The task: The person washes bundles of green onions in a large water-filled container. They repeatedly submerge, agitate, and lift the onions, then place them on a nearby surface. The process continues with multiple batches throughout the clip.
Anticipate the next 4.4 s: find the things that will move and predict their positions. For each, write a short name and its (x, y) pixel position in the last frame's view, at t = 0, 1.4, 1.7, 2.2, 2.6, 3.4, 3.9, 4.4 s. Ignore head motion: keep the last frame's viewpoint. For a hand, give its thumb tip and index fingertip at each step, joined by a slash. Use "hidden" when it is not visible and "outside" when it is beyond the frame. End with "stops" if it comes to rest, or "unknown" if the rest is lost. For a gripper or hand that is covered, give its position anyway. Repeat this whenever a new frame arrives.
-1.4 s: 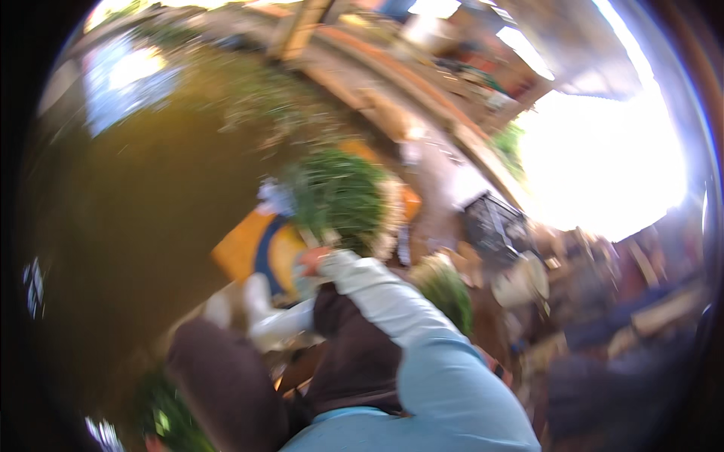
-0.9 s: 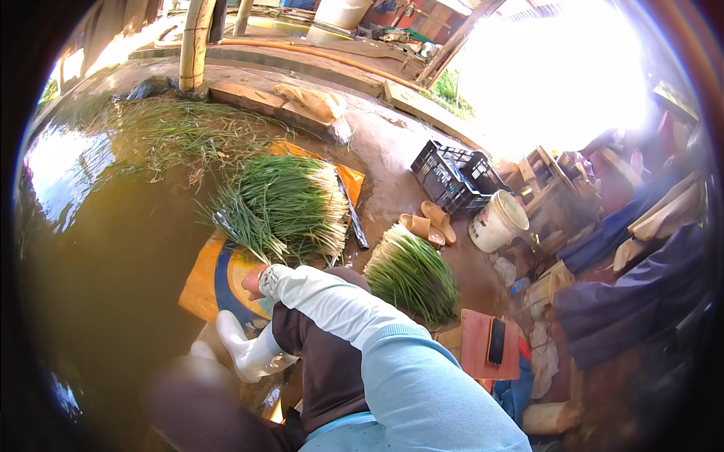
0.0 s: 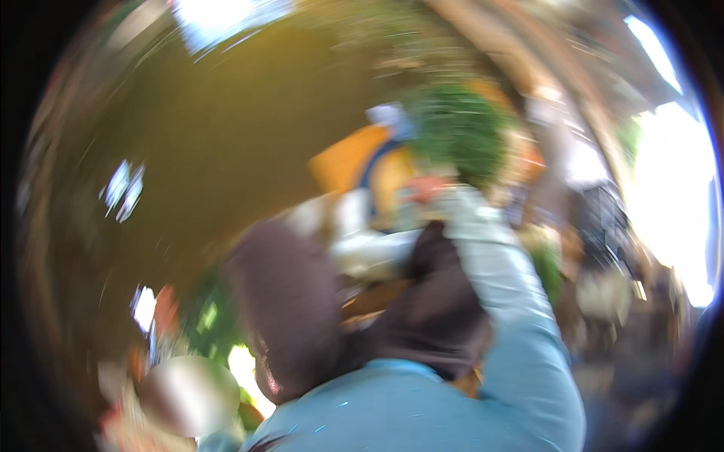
large bundle of green onions: (217, 325) (217, 325) (217, 325) (217, 325) (217, 325) (217, 325) (209, 330) (201, 328)
left hand: (170, 287)/(171, 277) (190, 295)/(187, 288) (168, 297)/(146, 291) (229, 362)/(229, 383) (241, 338)/(224, 360) unknown
right hand: (409, 189)/(408, 182) (424, 194)/(420, 186) (434, 193)/(432, 188) (373, 129)/(366, 122) (351, 153)/(344, 147) (262, 275)/(273, 267) (290, 313)/(287, 304) (229, 337)/(243, 323)

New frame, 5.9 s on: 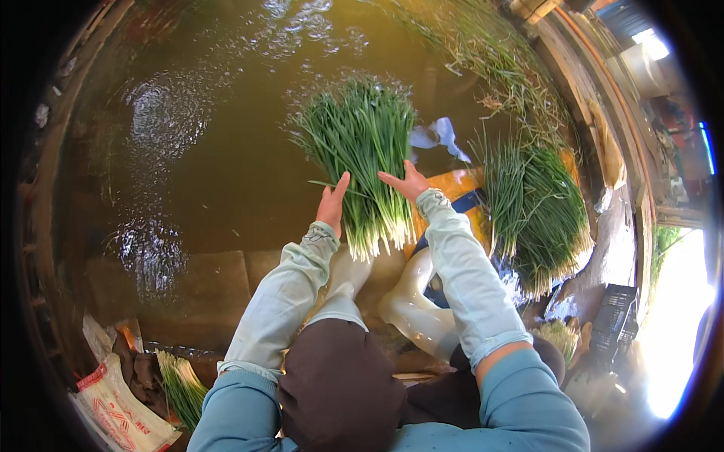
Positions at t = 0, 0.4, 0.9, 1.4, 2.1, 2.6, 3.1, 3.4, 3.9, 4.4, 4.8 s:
large bundle of green onions: (364, 158) (376, 165) (352, 182) (347, 178) (340, 167) (221, 132) (268, 183) (280, 195) (281, 190) (272, 185) (280, 181)
smaller bunch of green onions: hidden hidden (411, 164) (419, 165) (424, 163) (424, 163) (424, 163) (424, 163) (424, 163) (424, 163) (422, 154)
left hand: (346, 177)/(333, 180) (357, 223)/(355, 229) (367, 233)/(369, 229) (370, 244)/(368, 237) (324, 200)/(343, 201) (250, 181)/(265, 167) (290, 234)/(309, 232) (311, 234)/(334, 230) (317, 226)/(337, 222) (320, 226)/(321, 229) (320, 215)/(325, 213)
right hand: (381, 174)/(407, 156) (402, 228)/(408, 216) (373, 251)/(381, 248) (404, 236)/(417, 217) (358, 220)/(356, 220) (332, 160)/(322, 168) (291, 223)/(303, 210) (343, 230)/(352, 218) (359, 210)/(352, 203) (362, 233)/(364, 222) (407, 209)/(415, 200)

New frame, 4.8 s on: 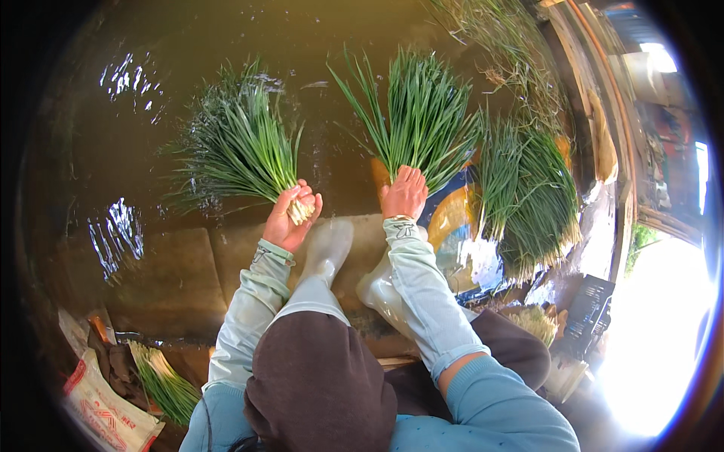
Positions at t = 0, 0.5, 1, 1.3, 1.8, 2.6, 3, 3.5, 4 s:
large bundle of green onions: (249, 147) (268, 150) (290, 143) (291, 140) (278, 138) (289, 151) (290, 145) (272, 138) (265, 141)
smaller bunch of green onions: (415, 122) (429, 138) (422, 136) (421, 126) (384, 118) hidden hidden hidden hidden
left hand: (295, 188)/(300, 185) (314, 200)/(323, 201) (318, 198)/(335, 195) (307, 193)/(325, 187) (302, 192)/(316, 190) (311, 210)/(328, 207) (312, 201)/(331, 195) (309, 198)/(318, 192) (279, 207)/(297, 197)
right hand: (393, 182)/(403, 173) (348, 188)/(362, 189) (425, 196)/(426, 198) (415, 164)/(403, 164) (345, 166)/(343, 169) (389, 220)/(368, 207) (374, 190)/(358, 177) (319, 176)/(323, 175) (312, 206)/(303, 193)

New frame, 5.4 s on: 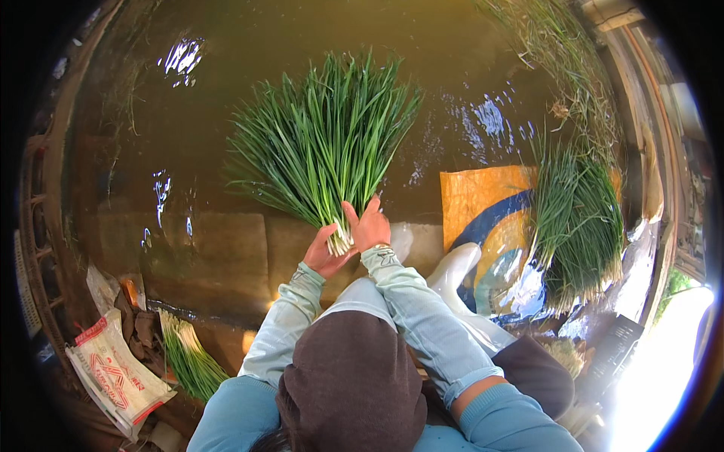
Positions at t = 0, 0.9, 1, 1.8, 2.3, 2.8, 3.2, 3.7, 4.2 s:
large bundle of green onions: (326, 147) (313, 157) (311, 155) (532, 33) (426, 165) (392, 187) (378, 197) (373, 216) (373, 208)
left hand: (334, 224)/(352, 221) (332, 233)/(344, 227) (332, 233)/(341, 226) (446, 144)/(456, 122) (363, 211)/(368, 213) (332, 208)/(337, 213) (283, 206)/(297, 207) (316, 187)/(333, 181) (329, 159)/(337, 151)
right hand: (343, 207)/(376, 199) (333, 214)/(336, 208) (330, 217)/(338, 216) (482, 117)/(468, 104) (363, 224)/(356, 246) (338, 164)/(350, 155) (344, 153)/(363, 158) (343, 170)/(354, 165) (342, 161)/(341, 129)

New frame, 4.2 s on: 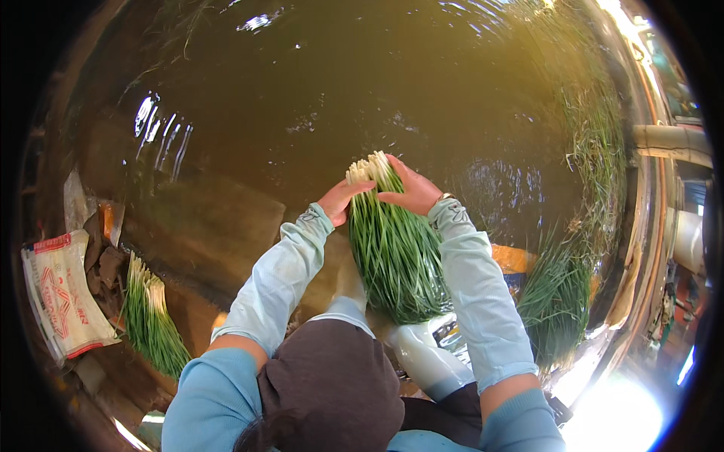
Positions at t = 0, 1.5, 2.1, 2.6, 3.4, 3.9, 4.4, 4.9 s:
large bundle of green onions: (390, 243) (384, 227) (425, 106) hidden (79, 324) (57, 346) hidden (439, 337)
left hand: (370, 183)/(378, 176) (380, 201)/(387, 201) (417, 209)/(358, 78) unknown
right hand: (382, 190)/(389, 157) (388, 193)/(401, 185) (447, 157)/(469, 91) unknown

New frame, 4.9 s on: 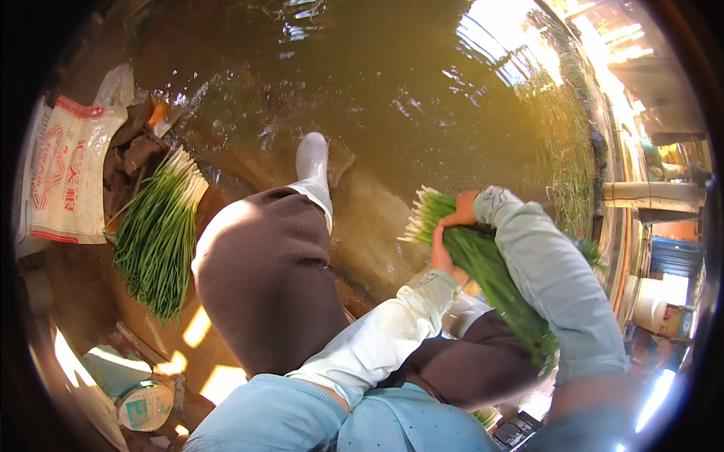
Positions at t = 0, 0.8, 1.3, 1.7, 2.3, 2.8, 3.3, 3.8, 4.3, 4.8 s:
large bundle of green onions: (481, 260) (453, 277) (450, 271) (457, 276) (463, 271) (465, 268) (475, 167) (414, 195) (407, 205) (405, 208)
left hand: (443, 220)/(468, 216) (407, 245)/(428, 248) (407, 245)/(428, 248) (414, 245)/(437, 251) (423, 246)/(449, 252) (439, 246)/(451, 247) (483, 164)/(464, 156) (426, 194)/(411, 194) (418, 133)/(404, 148) (437, 173)/(438, 174)
right hand: (437, 229)/(463, 215) (413, 251)/(434, 249) (412, 249)/(429, 250) (416, 243)/(441, 251) (420, 246)/(445, 253) (437, 243)/(459, 240) (486, 162)/(491, 151) (430, 198)/(441, 201) (450, 178)/(446, 192) (428, 181)/(435, 183)

